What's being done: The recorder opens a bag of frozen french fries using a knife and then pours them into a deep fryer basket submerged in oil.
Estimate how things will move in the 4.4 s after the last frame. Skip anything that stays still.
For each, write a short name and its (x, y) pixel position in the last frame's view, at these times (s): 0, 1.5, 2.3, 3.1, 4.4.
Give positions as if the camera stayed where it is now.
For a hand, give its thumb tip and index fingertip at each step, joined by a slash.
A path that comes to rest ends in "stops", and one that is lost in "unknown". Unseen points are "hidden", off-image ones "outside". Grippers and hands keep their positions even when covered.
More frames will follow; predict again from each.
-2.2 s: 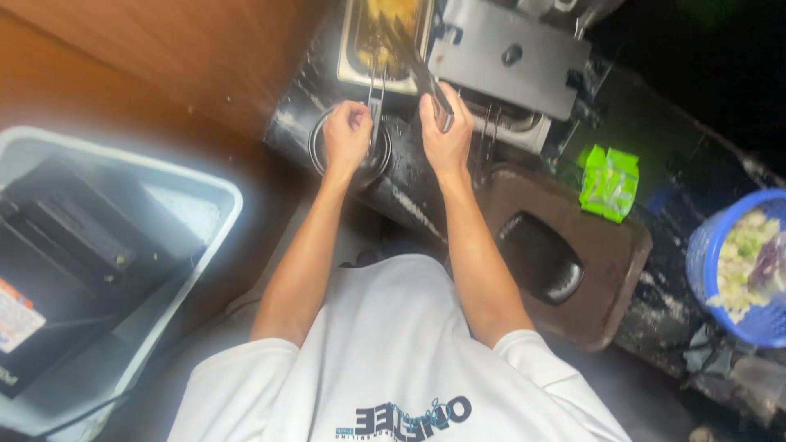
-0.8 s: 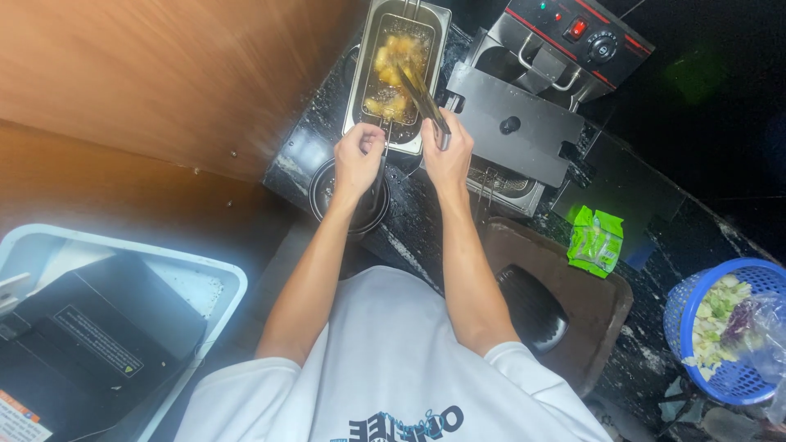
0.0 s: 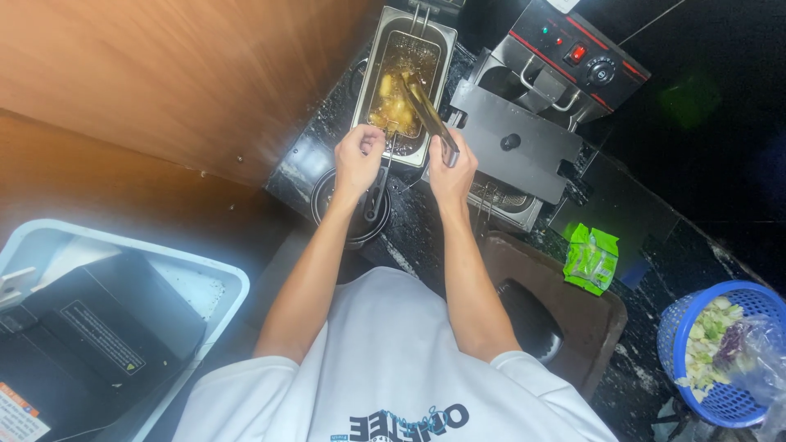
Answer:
metal tongs: (429, 115) (431, 102) (435, 112) (430, 113) (419, 97)
batch of golden fried food pieces: (395, 101) (397, 103) (397, 99) (401, 93) (403, 84)
left hand: (381, 139)/(380, 135) (376, 148)/(377, 143) stops
right hand: (437, 138)/(444, 128) (446, 88)/(453, 90) (454, 110)/(460, 109) (446, 115)/(449, 115) (427, 87)/(435, 85)

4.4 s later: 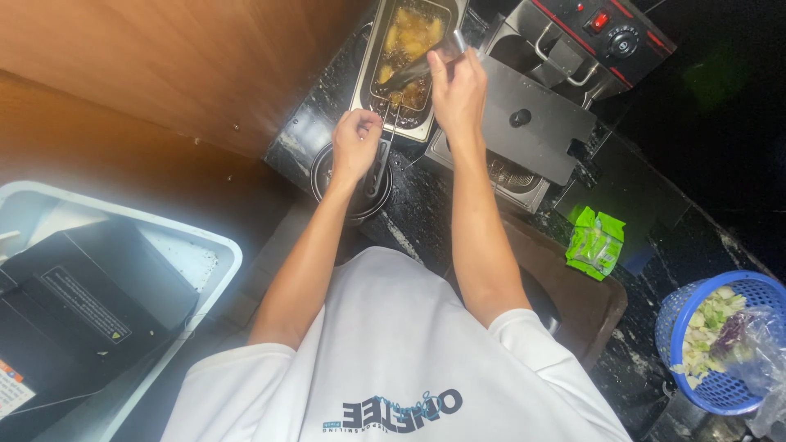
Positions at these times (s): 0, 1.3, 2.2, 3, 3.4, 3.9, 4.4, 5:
metal tongs: (425, 64) (443, 62) (454, 57) (436, 59) (439, 62) (444, 71) stops
right hand: (433, 53)/(443, 51) (443, 56)/(457, 53) (456, 54)/(466, 47) (444, 56)/(454, 51) (439, 70)/(450, 56) (443, 76)/(456, 65) (438, 87)/(447, 77) (438, 81)/(450, 68)

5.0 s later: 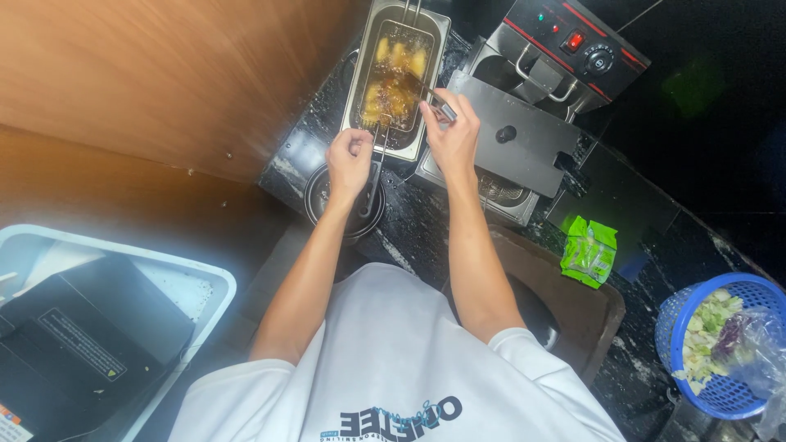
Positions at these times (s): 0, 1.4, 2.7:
metal tongs: (425, 98) (428, 70) (449, 92)
left hand: (368, 140)/(367, 137) (370, 144)/(369, 141) (380, 150)/(380, 146)
right hand: (424, 105)/(434, 92) (422, 66)/(432, 59) (455, 80)/(458, 82)

